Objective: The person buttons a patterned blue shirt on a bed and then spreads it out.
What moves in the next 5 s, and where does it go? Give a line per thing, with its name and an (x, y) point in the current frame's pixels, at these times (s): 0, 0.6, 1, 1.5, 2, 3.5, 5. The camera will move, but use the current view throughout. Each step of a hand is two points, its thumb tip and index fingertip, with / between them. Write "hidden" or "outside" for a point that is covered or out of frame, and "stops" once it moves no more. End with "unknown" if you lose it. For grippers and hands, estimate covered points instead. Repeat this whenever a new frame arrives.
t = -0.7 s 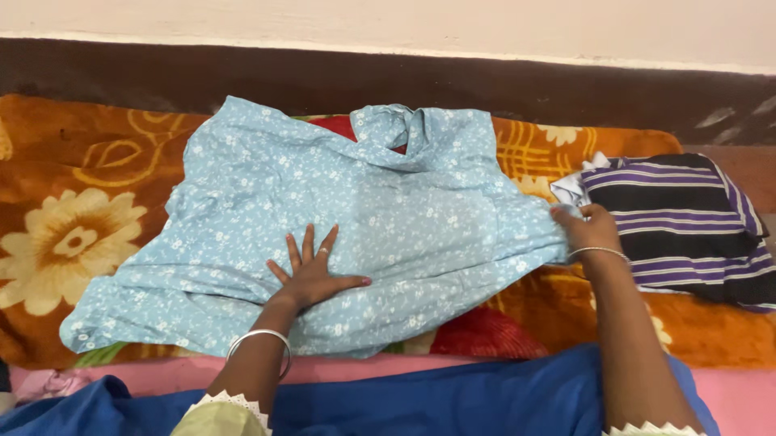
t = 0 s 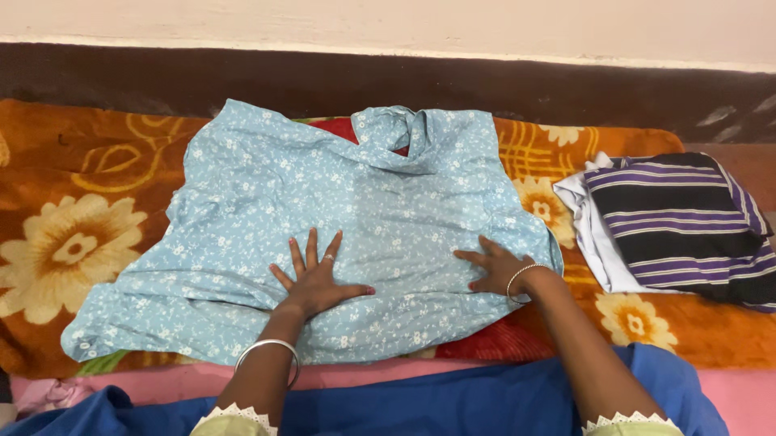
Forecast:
left hand: (374, 298)/(337, 234) (372, 300)/(337, 236) (373, 300)/(338, 236) (371, 300)/(337, 235) (369, 300)/(335, 235) (338, 317)/(302, 248) (338, 314)/(295, 248)
right hand: (470, 294)/(458, 254) (443, 260)/(464, 218) (400, 295)/(407, 246) (377, 311)/(378, 265) (381, 294)/(392, 246) (417, 262)/(444, 222) (407, 254)/(420, 223)

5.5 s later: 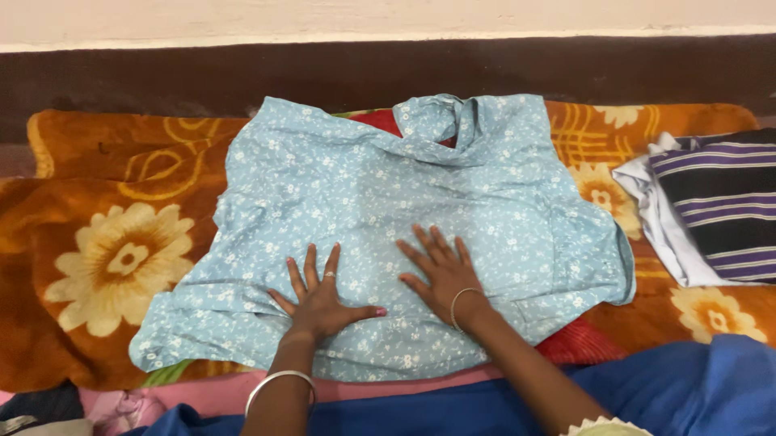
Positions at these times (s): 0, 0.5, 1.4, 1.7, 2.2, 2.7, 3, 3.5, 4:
light blue floral shirt: (393, 239) (393, 239) (402, 256) (407, 255) (412, 272) (412, 244) (425, 246) (417, 229) (408, 212)
left hand: (385, 319)/(333, 248) (386, 318)/(335, 247) (378, 338)/(368, 313) (387, 322)/(383, 317) (387, 306)/(377, 315) (345, 318)/(323, 298) (293, 213)/(285, 221) (279, 324)/(276, 292) (253, 292)/(245, 262)
right hand: (401, 280)/(399, 242) (409, 274)/(410, 237) (469, 329)/(467, 315) (461, 325)/(461, 316) (489, 332)/(491, 334) (552, 241)/(544, 251) (549, 308)/(544, 303) (537, 339)/(533, 318) (535, 266)/(527, 258)

